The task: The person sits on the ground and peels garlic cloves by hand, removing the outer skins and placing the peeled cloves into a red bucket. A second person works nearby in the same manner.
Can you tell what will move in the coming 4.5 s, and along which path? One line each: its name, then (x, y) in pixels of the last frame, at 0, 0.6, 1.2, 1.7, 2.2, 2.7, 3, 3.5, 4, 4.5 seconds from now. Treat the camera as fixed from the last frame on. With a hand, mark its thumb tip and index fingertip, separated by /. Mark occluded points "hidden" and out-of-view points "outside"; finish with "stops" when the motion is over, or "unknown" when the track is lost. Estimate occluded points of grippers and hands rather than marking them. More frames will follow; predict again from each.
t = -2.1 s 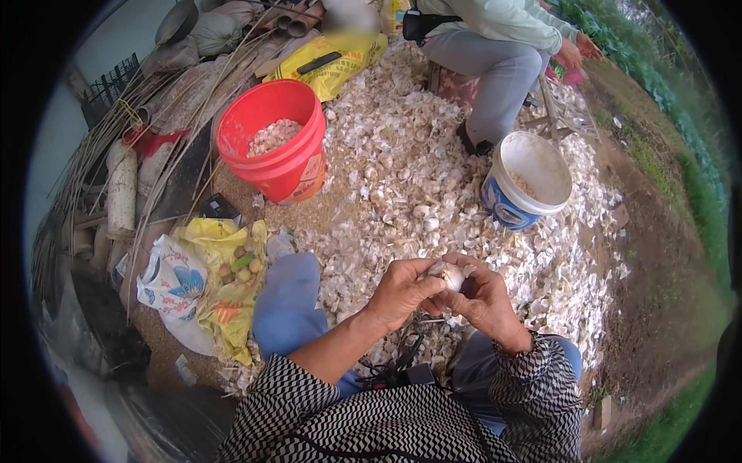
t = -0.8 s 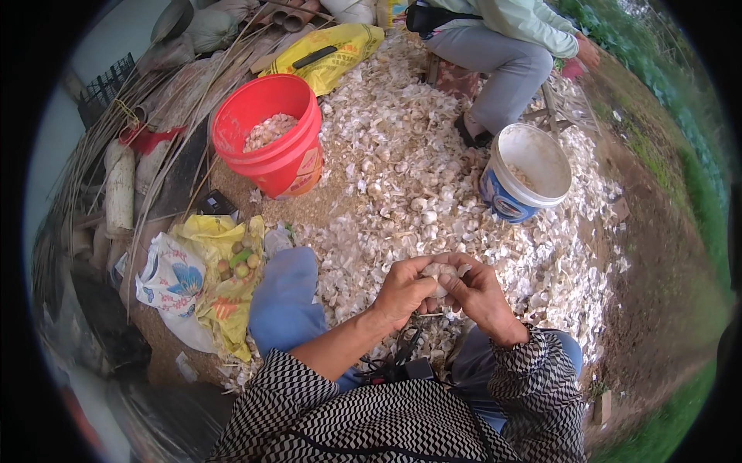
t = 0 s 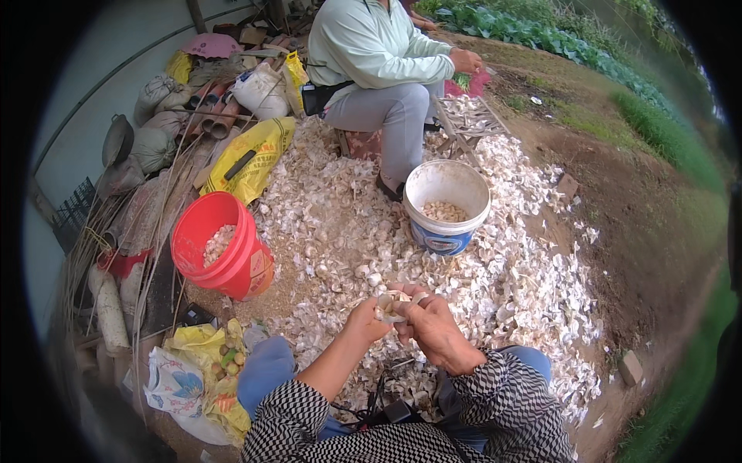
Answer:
white garlic bulb: (393, 304) (377, 290) (356, 313) (358, 316) (356, 321) (357, 317) (358, 315) (359, 311) (349, 305) (331, 298)
left hand: (389, 300)/(400, 297) (359, 289)/(373, 273) (353, 313)/(356, 298) (363, 323)/(361, 299) (360, 325)/(360, 304) (350, 314)/(358, 306) (352, 318)/(356, 308) (351, 309)/(359, 302) (327, 300)/(344, 293) (334, 302)/(329, 284)
right hand: (396, 302)/(392, 289) (383, 299)/(381, 272) (364, 321)/(361, 299) (361, 316)/(365, 303) (359, 311)/(359, 306) (356, 313)/(359, 309) (360, 312)/(362, 313) (359, 309)/(358, 307) (357, 299)/(355, 300) (378, 299)/(366, 297)

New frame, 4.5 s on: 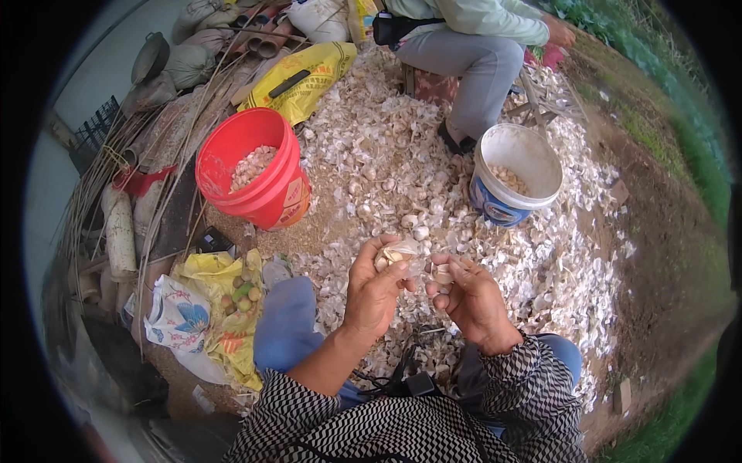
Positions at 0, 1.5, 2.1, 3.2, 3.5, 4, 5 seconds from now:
white garlic bulb: (398, 256) (425, 278) (281, 232) (416, 266) (420, 269) (409, 273) (414, 274)
left hand: (402, 262)/(398, 237) (415, 272)/(417, 259) (263, 234)/(274, 216) (403, 269)/(410, 251) (411, 278)/(414, 259) (415, 278)/(415, 255) (421, 280)/(416, 252)
right hand: (450, 267)/(436, 261) (442, 268)/(444, 271) (300, 155)/(306, 155) (415, 272)/(421, 271) (421, 268)/(425, 268) (426, 273)/(424, 273) (432, 275)/(433, 271)

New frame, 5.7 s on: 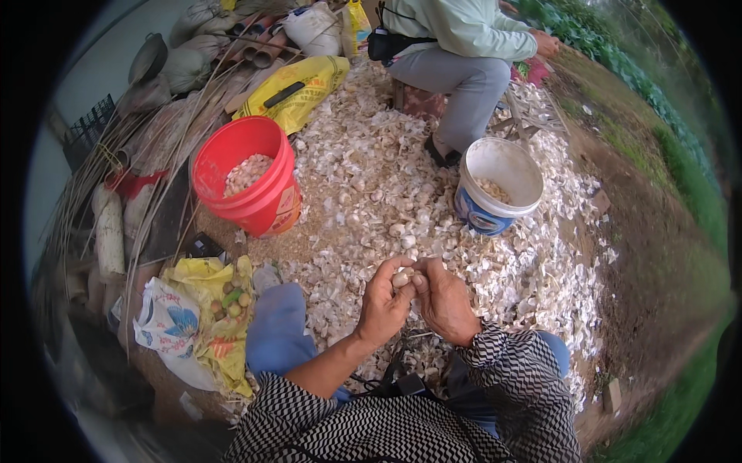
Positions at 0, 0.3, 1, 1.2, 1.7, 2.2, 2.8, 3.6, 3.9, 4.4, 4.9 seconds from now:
white garlic bulb: (405, 279) (413, 287) (405, 285) (404, 281) (404, 285) (412, 310) (406, 288) (375, 273) hidden hidden hidden
left hand: (415, 280)/(412, 263) (421, 294)/(419, 280) (420, 284)/(421, 277) (421, 285)/(417, 271) (420, 296)/(414, 261) (422, 325)/(425, 272) (418, 300)/(423, 265) (362, 321)/(362, 316) (381, 335)/(381, 329) (372, 343)/(370, 329) (387, 310)/(385, 275)
right hand: (417, 278)/(420, 269) (430, 265)/(423, 267) (427, 282)/(428, 277) (426, 276)/(427, 274) (420, 286)/(417, 277) (411, 291)/(412, 297) (408, 283)/(406, 281) (365, 249)/(359, 254) (300, 139)/(308, 151) (357, 241)/(363, 230) (371, 226)/(372, 212)

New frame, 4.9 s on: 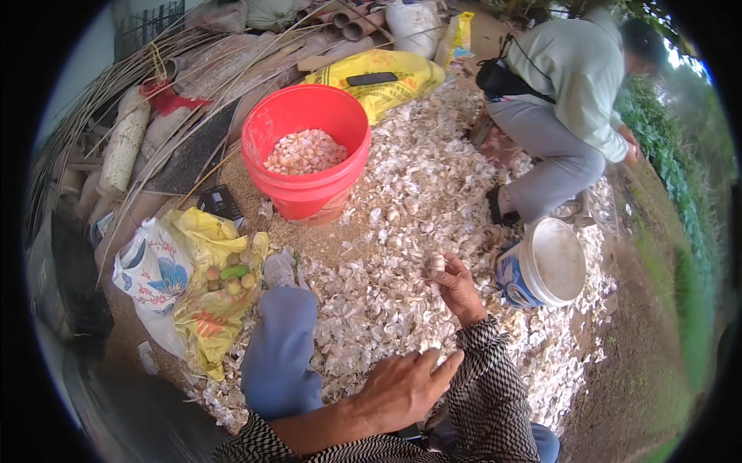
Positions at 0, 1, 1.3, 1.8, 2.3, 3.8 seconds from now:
white garlic bulb: (436, 265) (473, 357) (474, 359) (469, 363) (467, 365) (483, 370)
left hand: (441, 381)/(454, 349) (470, 338)/(483, 331) (472, 351)/(476, 346) (464, 352)/(467, 346) (469, 360)/(479, 359) (486, 371)/(499, 348)
right hand: (434, 272)/(437, 255) (485, 366)/(489, 357) (482, 366)/(488, 369) (474, 375)/(484, 375) (478, 371)/(488, 369) (502, 368)/(504, 361)

